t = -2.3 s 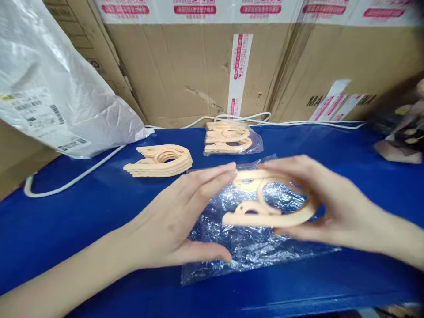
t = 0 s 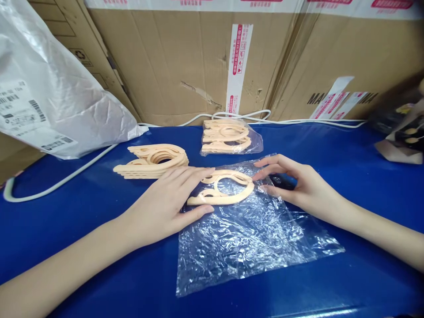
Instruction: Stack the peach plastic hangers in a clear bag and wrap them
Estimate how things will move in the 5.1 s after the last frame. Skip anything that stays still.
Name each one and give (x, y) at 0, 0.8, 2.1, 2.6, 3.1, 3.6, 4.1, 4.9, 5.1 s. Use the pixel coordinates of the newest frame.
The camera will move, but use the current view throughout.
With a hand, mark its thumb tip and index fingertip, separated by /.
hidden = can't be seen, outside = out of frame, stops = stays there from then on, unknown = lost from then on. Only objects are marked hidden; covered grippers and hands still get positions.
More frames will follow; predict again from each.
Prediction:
clear plastic bag: (252, 225) (251, 224) (250, 222) (249, 220) (249, 219) (245, 218) stops
peach folding plastic hanger: (153, 158) (153, 158) (153, 158) (153, 158) (153, 158) (153, 158) (157, 158) (258, 229) (254, 221)
left hand: (212, 208)/(215, 174) (215, 206)/(216, 174) (205, 206)/(208, 175) (205, 203)/(211, 171) (205, 202)/(215, 175) (194, 189)/(201, 157) (154, 171)/(154, 133) (251, 263)/(249, 194) (244, 262)/(236, 182)
right hand: (262, 189)/(256, 167) (262, 192)/(248, 177) (268, 197)/(249, 186) (271, 200)/(245, 184) (273, 196)/(252, 171) (281, 177)/(270, 157) (287, 182)/(269, 171) (283, 218)/(265, 185) (282, 207)/(268, 179)

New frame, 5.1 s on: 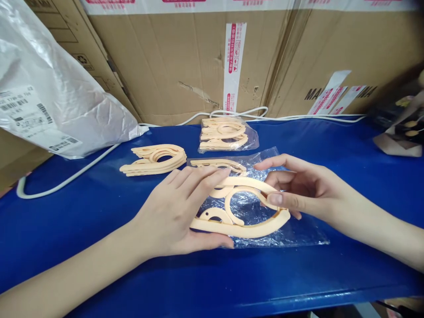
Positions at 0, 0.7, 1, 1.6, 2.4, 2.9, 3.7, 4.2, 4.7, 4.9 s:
clear plastic bag: (255, 199) (255, 199) (255, 199) (243, 203) stops
peach folding plastic hanger: (241, 208) (238, 210) (240, 213) (303, 158) (258, 210) (229, 214) (222, 212) (219, 210) stops
left hand: (234, 247)/(227, 174) (238, 250)/(227, 177) (238, 253)/(232, 182) (207, 253)/(214, 171) (210, 254)/(216, 177) (211, 248)/(216, 177) (200, 240)/(210, 169) (199, 235)/(203, 182) stops
right hand: (268, 196)/(257, 170) (256, 247)/(238, 187) (254, 256)/(239, 181) (319, 173)/(297, 131) (289, 230)/(255, 179) (268, 225)/(242, 186) (265, 222)/(243, 185) (258, 218)/(242, 183) (255, 216)/(240, 179) (257, 215)/(240, 179)

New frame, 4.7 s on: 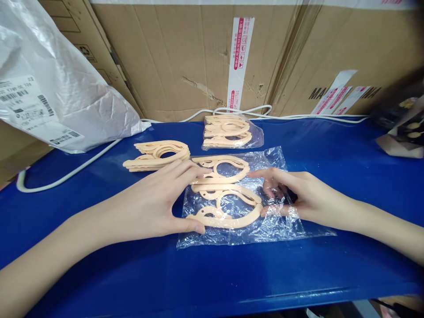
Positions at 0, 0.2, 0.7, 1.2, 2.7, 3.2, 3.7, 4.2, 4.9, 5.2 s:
peach folding plastic hanger: (158, 153) (158, 153) (158, 153) (158, 153) (161, 153) (165, 148) (227, 195) (247, 186) (251, 176) (249, 180)
left hand: (207, 230)/(210, 178) (207, 230)/(211, 177) (206, 230)/(211, 180) (207, 233)/(215, 184) (173, 166)/(170, 141) (176, 167)/(173, 132) (248, 228)/(234, 163) (247, 218)/(229, 150) (235, 203)/(225, 148) (234, 204)/(223, 159)
right hand: (263, 213)/(247, 176) (265, 212)/(247, 176) (260, 208)/(241, 173) (261, 214)/(244, 180) (274, 185)/(259, 159) (277, 181)/(259, 155) (304, 237)/(270, 201) (283, 183)/(275, 190) (285, 175)/(279, 178) (280, 176)/(267, 162)

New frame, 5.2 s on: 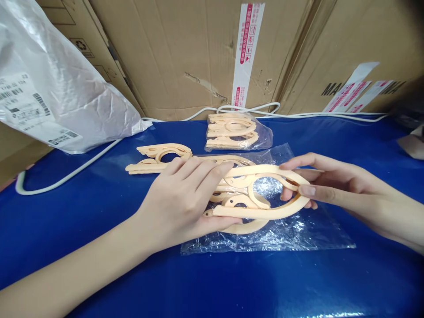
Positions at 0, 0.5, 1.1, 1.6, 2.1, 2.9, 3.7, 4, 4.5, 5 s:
clear plastic bag: (258, 203) (258, 203) (258, 203) (258, 203) (258, 203) (265, 205) (266, 206) (267, 212) (281, 231) (279, 227)
peach folding plastic hanger: (227, 163) (227, 163) (227, 163) (227, 163) (227, 163) (227, 163) (230, 171) (231, 176) (233, 186) (232, 187)
peach folding plastic hanger: (234, 216) (234, 216) (234, 216) (234, 216) (234, 216) (234, 216) (239, 215) (241, 223) (253, 242) (254, 237)
peach folding plastic hanger: (261, 192) (262, 190) (262, 191) (277, 211) (283, 219) (350, 177) (320, 173) (330, 174) (285, 186) (266, 185)
left hand: (242, 218)/(230, 165) (243, 219)/(236, 161) (246, 225)/(242, 161) (260, 249)/(255, 175) (273, 270)/(259, 178) (237, 204)/(236, 168) (235, 204)/(240, 186) (235, 210)/(242, 196) (223, 204)/(243, 200) (196, 171)/(202, 176)
right hand: (298, 188)/(281, 170) (301, 185)/(282, 160) (302, 190)/(285, 162) (292, 247)/(280, 183) (291, 269)/(271, 191) (351, 196)/(321, 146) (321, 194)/(300, 145) (328, 195)/(307, 146) (302, 211)/(281, 157) (302, 196)/(278, 160)

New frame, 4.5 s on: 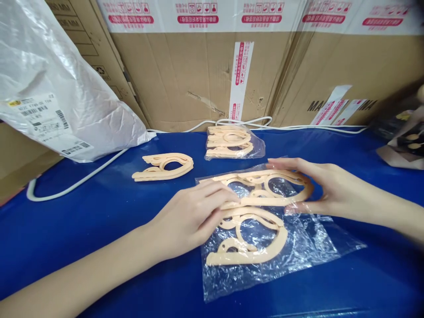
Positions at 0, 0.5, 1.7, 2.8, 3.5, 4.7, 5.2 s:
clear plastic bag: (272, 228) (270, 226) (268, 222) (269, 221) (272, 216) (261, 203) (260, 205)
peach folding plastic hanger: (246, 236) (248, 233) (246, 233) (246, 233) (249, 232) (239, 215) (238, 215)
peach folding plastic hanger: (272, 188) (257, 188) (237, 189) (235, 189) (235, 185) (231, 179) (232, 178)
left hand: (221, 204)/(238, 201) (198, 177)/(203, 182) (203, 177)/(209, 179) (207, 177)/(209, 178) (252, 272)/(262, 229) (222, 235)/(210, 239) (217, 202)/(200, 211)
right hand: (288, 210)/(269, 165) (288, 198)/(267, 167) (267, 195)/(255, 171) (263, 195)/(262, 180) (264, 193)/(258, 174) (275, 224)/(256, 169) (277, 219)/(257, 170)

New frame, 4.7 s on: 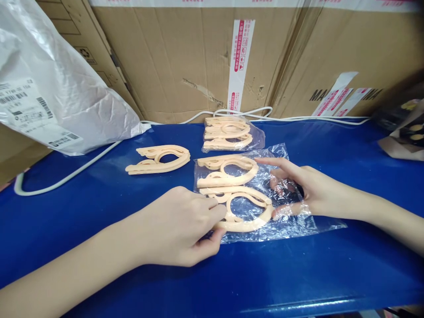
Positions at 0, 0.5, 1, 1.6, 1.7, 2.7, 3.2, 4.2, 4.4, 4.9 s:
peach folding plastic hanger: (160, 158) (160, 158) (161, 158) (181, 146) (199, 146) (252, 195) (248, 196) (265, 211) (287, 182) (309, 180)
left hand: (218, 229)/(205, 233) (213, 195)/(195, 204) (164, 163)/(161, 130) (180, 163)/(177, 129) (194, 170)/(190, 127) (242, 236)/(238, 158) (239, 232)/(239, 161) (251, 245)/(251, 170) (213, 219)/(230, 167) (184, 217)/(175, 222)
right hand: (274, 216)/(254, 160) (276, 211)/(255, 161) (282, 177)/(268, 152) (307, 159)/(307, 124) (301, 164)/(299, 127) (285, 199)/(267, 160) (283, 199)/(264, 169) (272, 241)/(247, 191) (293, 207)/(269, 162) (315, 192)/(300, 182)

